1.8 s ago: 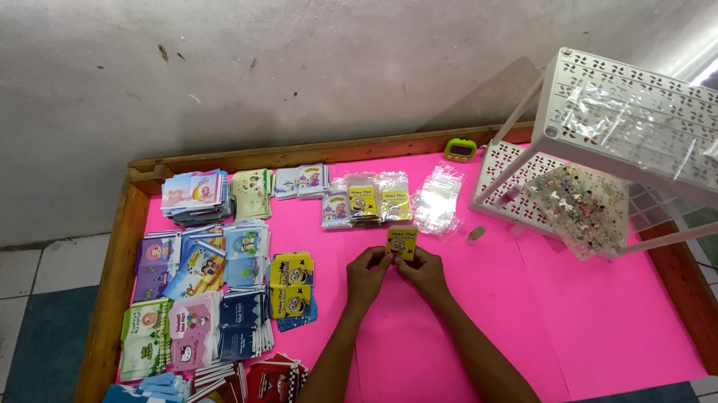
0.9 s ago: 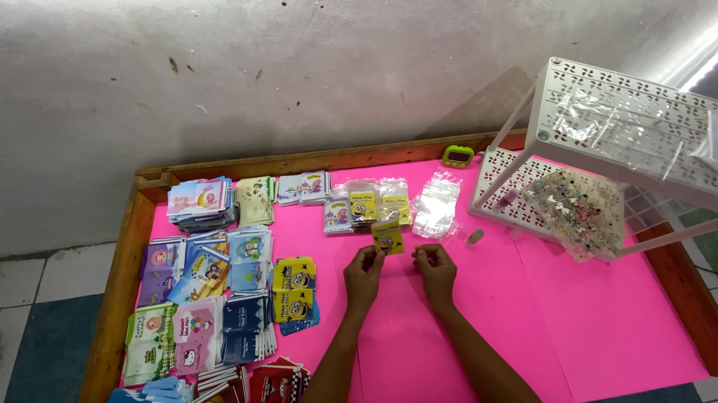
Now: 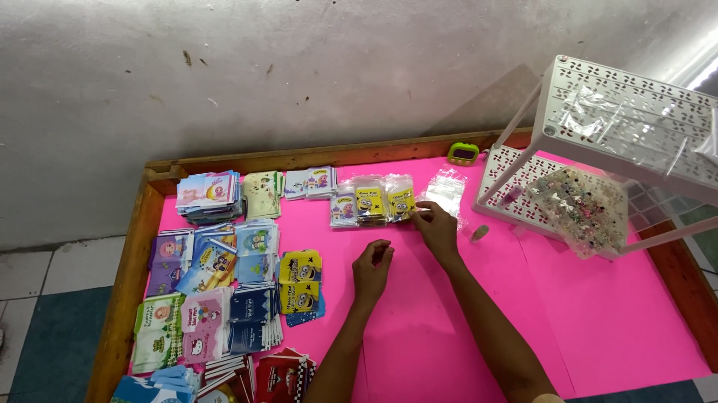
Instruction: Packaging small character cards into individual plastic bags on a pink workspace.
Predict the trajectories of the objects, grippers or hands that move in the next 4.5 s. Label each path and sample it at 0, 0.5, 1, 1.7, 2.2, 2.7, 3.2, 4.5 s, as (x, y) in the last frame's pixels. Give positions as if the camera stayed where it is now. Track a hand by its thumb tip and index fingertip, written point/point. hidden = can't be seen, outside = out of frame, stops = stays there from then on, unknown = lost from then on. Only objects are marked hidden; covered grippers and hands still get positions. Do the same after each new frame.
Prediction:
yellow Minion card envelope: (300, 282) (300, 282) (300, 282) (300, 282) (300, 282) (285, 284) (291, 277) (395, 282)
left hand: (390, 249)/(389, 243) (390, 249)/(389, 244) (389, 249)/(388, 245) (327, 262)/(296, 261) (314, 268)/(307, 247) (316, 260)/(303, 253) (309, 261)/(302, 241) (394, 261)/(394, 262)
right hand: (411, 214)/(417, 205) (405, 211)/(412, 208) (400, 214)/(402, 208) (398, 262)/(397, 256) (397, 261)/(397, 257) (397, 262)/(398, 258) (398, 261)/(397, 258) (405, 256)/(403, 250)

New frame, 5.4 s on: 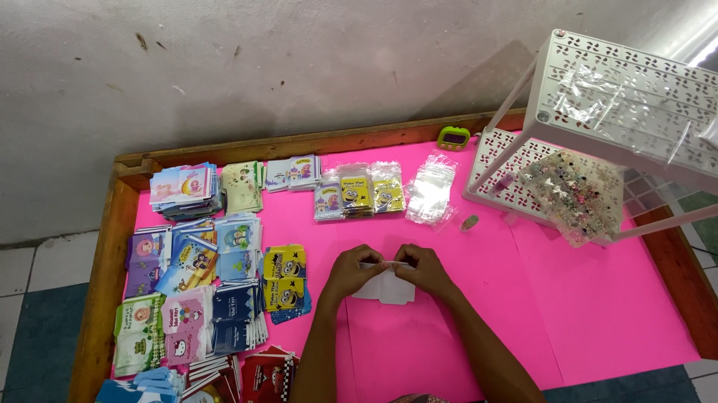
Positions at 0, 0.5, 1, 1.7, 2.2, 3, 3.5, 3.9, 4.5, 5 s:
yellow Minion card envelope: (385, 284) (383, 252) (382, 250) (379, 243) (378, 245) (384, 253) stops
glue stick: (469, 223) (469, 223) (469, 225) (395, 265) (411, 252) (420, 249) (417, 255) (421, 251) (408, 263) (413, 245)
left hand: (384, 266)/(384, 263) (378, 257)/(360, 228) (372, 249)/(376, 245) (372, 250)/(373, 243) (370, 249)/(372, 243) (375, 258)/(379, 249) stops
right hand: (393, 268)/(395, 266) (408, 247)/(406, 249) (449, 227)/(475, 223) (386, 268)/(388, 260) (405, 254)/(407, 248) (412, 252)/(415, 249) (407, 260)/(409, 255) (409, 256)/(413, 249) (399, 268)/(400, 262) (405, 247)/(407, 239)

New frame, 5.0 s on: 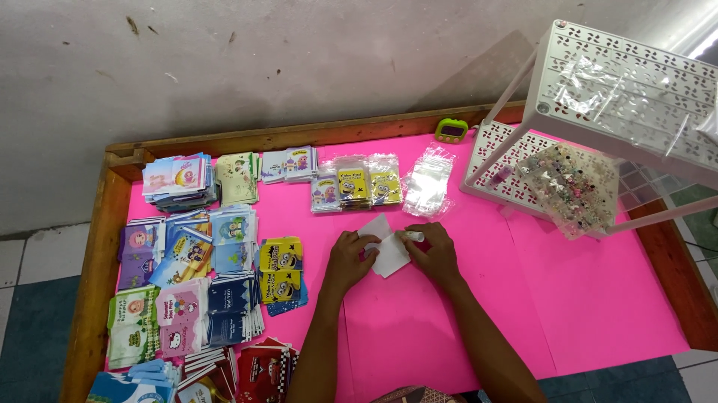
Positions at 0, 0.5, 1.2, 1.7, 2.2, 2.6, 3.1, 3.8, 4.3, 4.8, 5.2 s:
glue stick: (412, 236) (435, 221) (468, 213) stops
left hand: (375, 250)/(378, 242) (375, 242)/(372, 230) (392, 273)/(389, 252) (384, 264)/(388, 249) (377, 268)/(387, 246) (375, 269)/(386, 241) (372, 270)/(389, 252) (372, 271)/(389, 250) (385, 254)/(379, 248) (376, 254)/(383, 245) (376, 254)/(382, 246)
right hand: (404, 238)/(406, 231) (432, 222)/(437, 217) (457, 217)/(470, 207) (442, 230)/(454, 225) (386, 264)/(395, 265) (381, 268)/(396, 266) (408, 259)/(416, 260) (396, 258)/(408, 259) (401, 247)/(399, 232) (403, 244)/(402, 241) (388, 238)/(395, 242)

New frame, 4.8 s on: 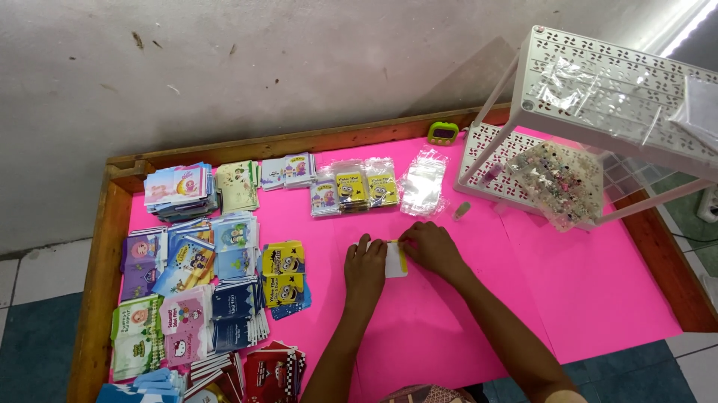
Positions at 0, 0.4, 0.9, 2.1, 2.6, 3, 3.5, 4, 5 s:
yellow Minion card envelope: (385, 257) (383, 260) (383, 258) (383, 259) (384, 259) (385, 258) (370, 228) (403, 214) (400, 217)
left hand: (378, 255)/(385, 246) (378, 255)/(384, 247) (375, 261)/(382, 248) (377, 260)/(384, 250) (375, 264)/(384, 249) (380, 255)/(384, 249) (402, 254)/(393, 261) (389, 239)/(385, 236) (389, 240)/(385, 238)
right hand: (403, 245)/(402, 242) (388, 240)/(395, 243) (407, 241)/(412, 242) (388, 242)/(395, 243) (415, 239)/(422, 241) (397, 246)/(401, 239) (393, 236)/(390, 227) (392, 240)/(397, 238) (399, 228)/(403, 238)

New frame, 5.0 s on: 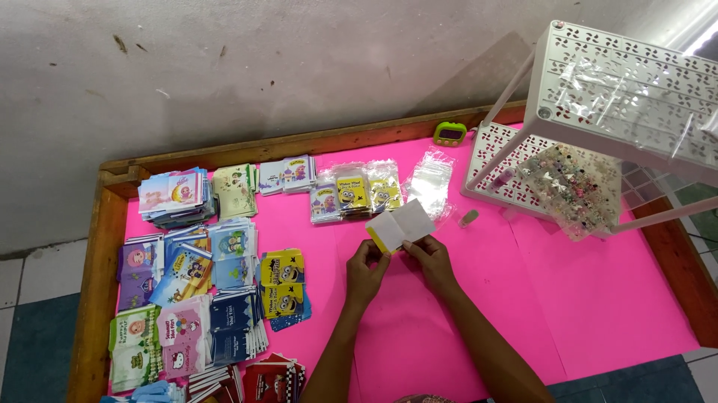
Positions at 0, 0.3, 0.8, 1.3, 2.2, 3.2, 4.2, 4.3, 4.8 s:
yellow Minion card envelope: (401, 227) (397, 227) (394, 231) (382, 238) (400, 258) (383, 267) (385, 267) (387, 260) (402, 237)
left hand: (388, 252)/(384, 249) (385, 245)/(384, 244) (384, 245)/(384, 241) (379, 244)/(382, 247) (390, 248)/(383, 240) (374, 244)/(377, 247) (379, 244)/(380, 245) (378, 241)/(377, 233) (386, 247)/(383, 244)
right hand: (400, 240)/(404, 250) (407, 239)/(403, 249) (408, 239)/(406, 233) (408, 248)/(396, 235) (405, 245)/(400, 245) (399, 262)/(401, 269) (395, 266)/(393, 259) (397, 260)/(393, 257) (392, 254)/(396, 248)

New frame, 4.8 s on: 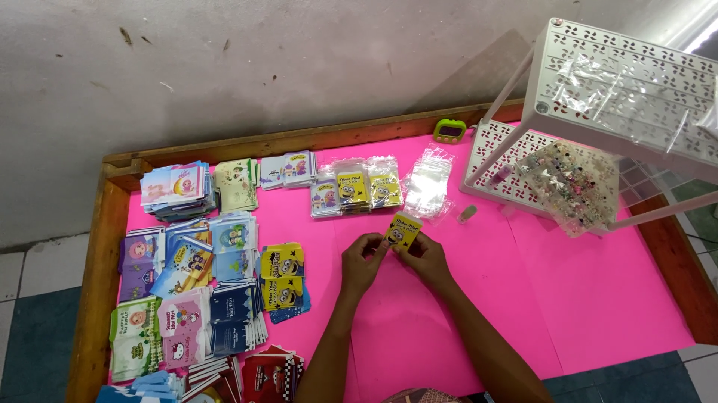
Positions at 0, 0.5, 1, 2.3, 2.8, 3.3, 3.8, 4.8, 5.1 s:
yellow Minion card envelope: (403, 232) (394, 228) (400, 258) (399, 243) (393, 262) (397, 256) (396, 261) (392, 262) (384, 249)
left hand: (387, 242)/(383, 239) (380, 241)/(379, 239) (386, 246)/(388, 242) (397, 250)/(385, 238) (393, 251)/(393, 249) (385, 246)/(389, 247) (389, 247)/(388, 236) (382, 243)/(383, 243) (366, 237)/(368, 236)
right hand: (392, 248)/(396, 243) (402, 247)/(405, 236) (397, 253)/(394, 246) (404, 243)/(406, 240) (401, 245)/(397, 245) (409, 238)/(404, 241) (400, 247)/(397, 237) (404, 254)/(404, 258) (424, 246)/(422, 251)

